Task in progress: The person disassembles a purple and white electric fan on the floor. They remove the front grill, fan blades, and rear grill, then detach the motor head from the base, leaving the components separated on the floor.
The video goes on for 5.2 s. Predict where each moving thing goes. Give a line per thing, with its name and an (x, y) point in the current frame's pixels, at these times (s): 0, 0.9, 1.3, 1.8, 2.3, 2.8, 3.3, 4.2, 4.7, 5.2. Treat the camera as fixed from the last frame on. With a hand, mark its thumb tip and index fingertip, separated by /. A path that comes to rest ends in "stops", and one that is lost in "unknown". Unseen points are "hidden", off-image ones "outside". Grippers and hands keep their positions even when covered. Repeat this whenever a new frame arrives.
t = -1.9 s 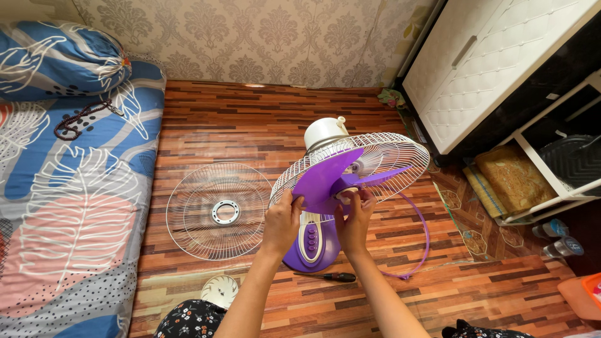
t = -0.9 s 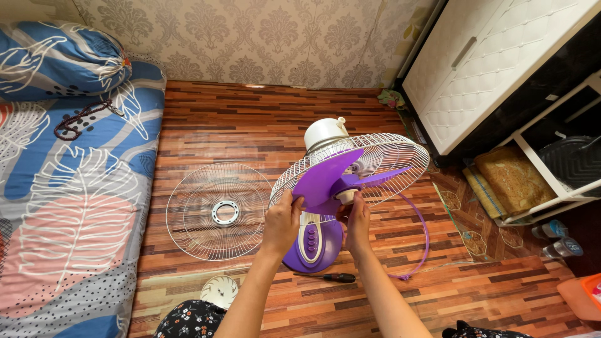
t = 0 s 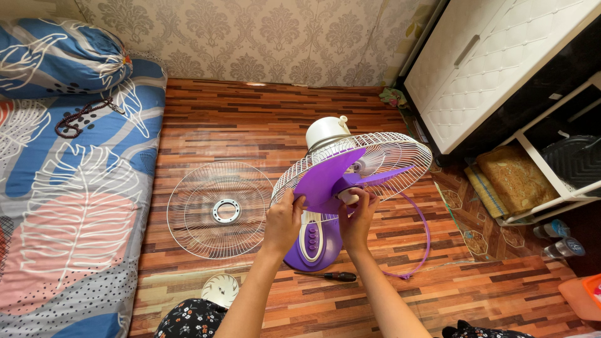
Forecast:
right hand: (343, 204)/(351, 190) (356, 194)/(356, 197) (343, 207)/(345, 194) (342, 199)/(355, 194) (357, 194)/(352, 201) (340, 204)/(351, 196) (342, 204)/(354, 193) (364, 197)/(348, 204) (341, 206)/(350, 194) (341, 201)/(355, 195)

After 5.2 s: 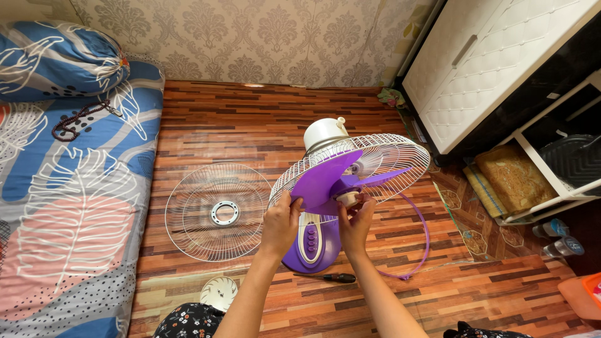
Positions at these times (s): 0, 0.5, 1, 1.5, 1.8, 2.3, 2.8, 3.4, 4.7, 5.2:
right hand: (340, 202)/(354, 196) (360, 197)/(346, 206) (339, 207)/(348, 196) (341, 205)/(357, 195) (340, 201)/(354, 199) (357, 196)/(344, 208) (341, 206)/(349, 195) (340, 203)/(354, 197) (341, 209)/(351, 191) (347, 199)/(352, 197)

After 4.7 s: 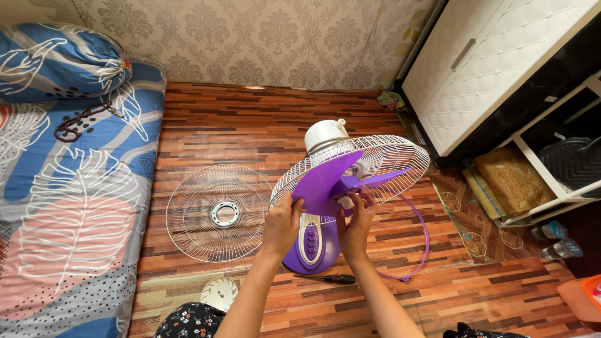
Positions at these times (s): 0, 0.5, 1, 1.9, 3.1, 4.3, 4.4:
small white blade cap: (347, 201) (349, 200) (349, 202) (341, 227) (263, 287) hidden hidden
left hand: (301, 200)/(298, 203) (301, 200)/(297, 202) (301, 200)/(297, 202) (282, 216)/(283, 208) (230, 237)/(232, 227) (256, 227)/(258, 217) (262, 226)/(264, 216)
right hand: (341, 209)/(351, 191) (347, 199)/(352, 198) (361, 197)/(342, 205) (353, 222)/(334, 228) (265, 295)/(263, 279) (285, 266)/(284, 259) (298, 252)/(300, 245)

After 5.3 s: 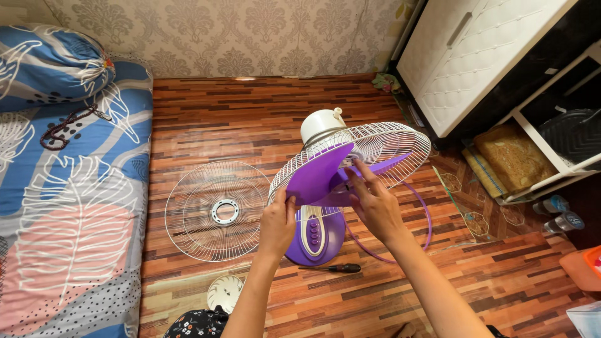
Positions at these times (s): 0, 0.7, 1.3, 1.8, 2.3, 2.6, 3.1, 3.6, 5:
purple three-blade fan propeller: (342, 180) (343, 181) (343, 182) (342, 183) (342, 184) (342, 187) (345, 189) (345, 192) (382, 232)
left hand: (293, 197)/(292, 190) (295, 199)/(292, 198) (293, 198)/(293, 199) (293, 201)/(293, 199) (294, 201)/(293, 201) (294, 204)/(293, 203) (276, 194)/(259, 187) (268, 195)/(266, 179) (268, 208)/(261, 194)
right hand: (353, 196)/(349, 171) (349, 186)/(343, 169) (349, 188)/(341, 170) (348, 183)/(341, 172) (348, 185)/(341, 173) (349, 188)/(342, 175) (350, 187)/(346, 178) (352, 189)/(347, 180) (384, 236)/(390, 225)

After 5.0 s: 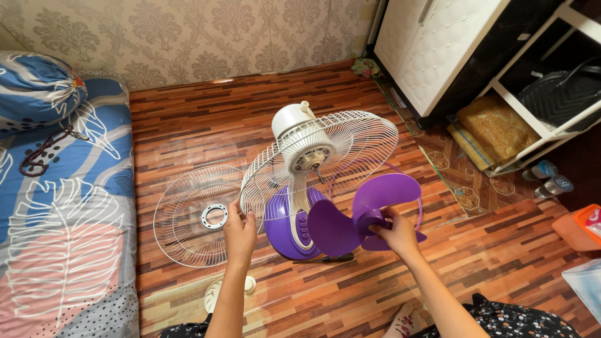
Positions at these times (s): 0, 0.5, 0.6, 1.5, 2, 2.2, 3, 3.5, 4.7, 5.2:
purple three-blade fan propeller: (370, 223) (384, 234) (385, 230) (381, 202) (374, 201) stops
left hand: (251, 213)/(243, 200) (253, 212)/(253, 202) (253, 211)/(254, 202) (250, 210)/(251, 203) (250, 211)/(251, 202) (249, 212)/(250, 204) (254, 186)/(240, 171) (252, 190)/(256, 173) (250, 196)/(256, 176) (252, 199)/(257, 177)
right hand: (372, 226)/(376, 214) (387, 236)/(389, 232) (388, 234)/(389, 229) (382, 198)/(382, 199) (383, 200)/(389, 199) (377, 209)/(384, 205) (321, 175)/(328, 165) (305, 162)/(327, 153) (303, 166)/(317, 157) (324, 156)/(324, 164)

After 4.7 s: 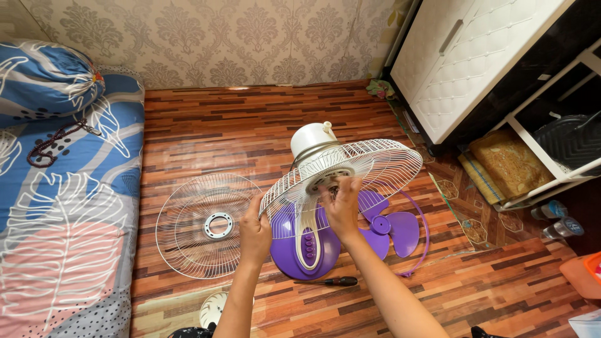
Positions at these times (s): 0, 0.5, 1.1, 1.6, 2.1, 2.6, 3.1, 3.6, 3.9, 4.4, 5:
right hand: (320, 186)/(335, 179) (342, 178)/(340, 185) (323, 188)/(342, 175) (337, 178)/(344, 181) (330, 180)/(343, 181) (318, 189)/(349, 175) (345, 178)/(343, 184) (327, 182)/(343, 178) (324, 192)/(341, 174) (346, 178)/(346, 180) (335, 179)/(344, 178)

